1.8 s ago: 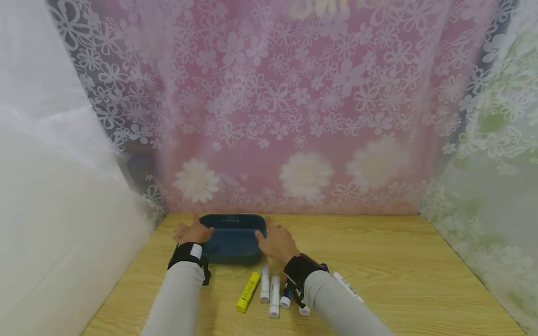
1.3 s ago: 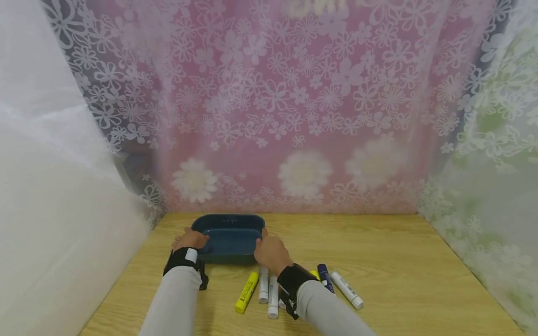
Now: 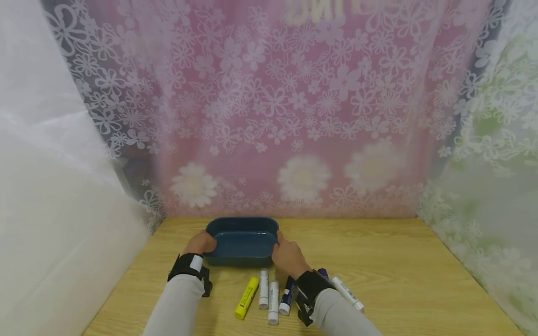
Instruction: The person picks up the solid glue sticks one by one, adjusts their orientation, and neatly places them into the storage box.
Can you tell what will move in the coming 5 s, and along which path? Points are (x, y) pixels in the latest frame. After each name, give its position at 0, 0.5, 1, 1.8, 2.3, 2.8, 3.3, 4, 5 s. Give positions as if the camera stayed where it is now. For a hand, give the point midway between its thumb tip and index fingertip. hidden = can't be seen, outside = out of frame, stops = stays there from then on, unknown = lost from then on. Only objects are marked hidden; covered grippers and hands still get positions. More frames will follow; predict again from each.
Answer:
dark teal storage box: (242, 242) (261, 240) (275, 238) (286, 240) (289, 242) stops
left hand: (212, 237) (228, 236) (242, 235) (251, 238) (255, 241) stops
right hand: (281, 237) (301, 235) (317, 235) (330, 237) (332, 244) (334, 245) (333, 245) (333, 250) (334, 255)

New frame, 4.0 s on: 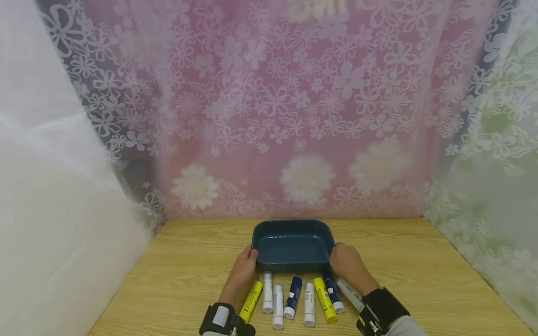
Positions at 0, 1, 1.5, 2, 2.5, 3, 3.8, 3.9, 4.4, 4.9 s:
white glue stick: (351, 295) (351, 295) (351, 295) (352, 297) (352, 297) (352, 297) (352, 297) (351, 297) (352, 291) (346, 268)
right hand: (338, 252) (339, 257) (342, 276) (345, 284) (346, 287) (347, 286) (346, 286) (347, 285) (346, 279) (344, 259)

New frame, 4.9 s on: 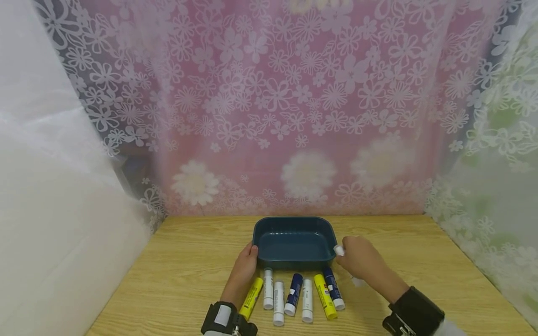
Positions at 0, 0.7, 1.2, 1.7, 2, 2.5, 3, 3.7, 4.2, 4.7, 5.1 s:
white glue stick: (348, 266) (333, 228) (323, 213) (324, 215) (323, 222) (320, 232) (320, 242) hidden hidden hidden hidden
right hand: (346, 256) (331, 221) (324, 209) (322, 208) (322, 213) (319, 222) (317, 230) (318, 236) stops

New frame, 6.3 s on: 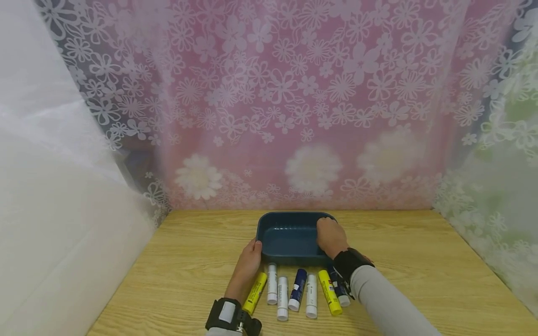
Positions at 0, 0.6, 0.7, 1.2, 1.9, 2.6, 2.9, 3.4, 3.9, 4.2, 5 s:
right hand: (323, 234) (323, 235) (323, 235) (325, 232) (331, 213) (325, 219) (327, 234) (339, 259) (339, 276) (340, 279) (339, 281)

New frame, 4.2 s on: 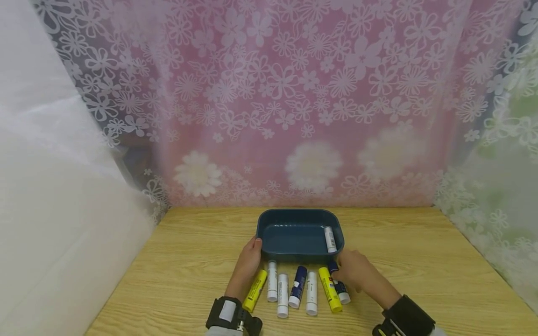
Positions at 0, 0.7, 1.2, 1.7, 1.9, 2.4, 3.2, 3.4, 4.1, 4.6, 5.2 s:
navy glue stick with white base: (338, 282) (338, 281) (338, 281) (339, 281) (339, 281) (339, 281) (340, 281) (341, 281) (344, 279) (344, 277) (345, 274)

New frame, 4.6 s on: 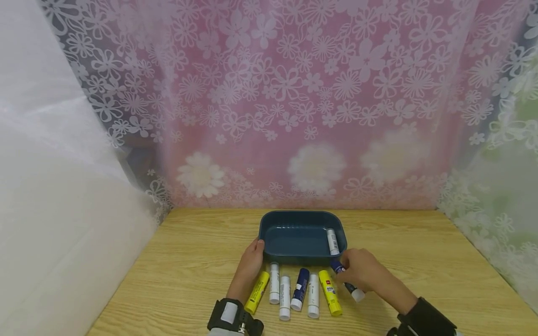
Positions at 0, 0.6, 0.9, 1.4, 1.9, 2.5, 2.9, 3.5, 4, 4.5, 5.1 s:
navy glue stick with white base: (347, 280) (348, 276) (348, 275) (347, 271) (345, 264) (337, 243) (330, 230) (330, 210) (327, 211) (325, 230) (326, 238)
right hand: (344, 275) (345, 271) (346, 270) (347, 267) (345, 262) (337, 240) (332, 228) (330, 211) (329, 210) (328, 225) (328, 231)

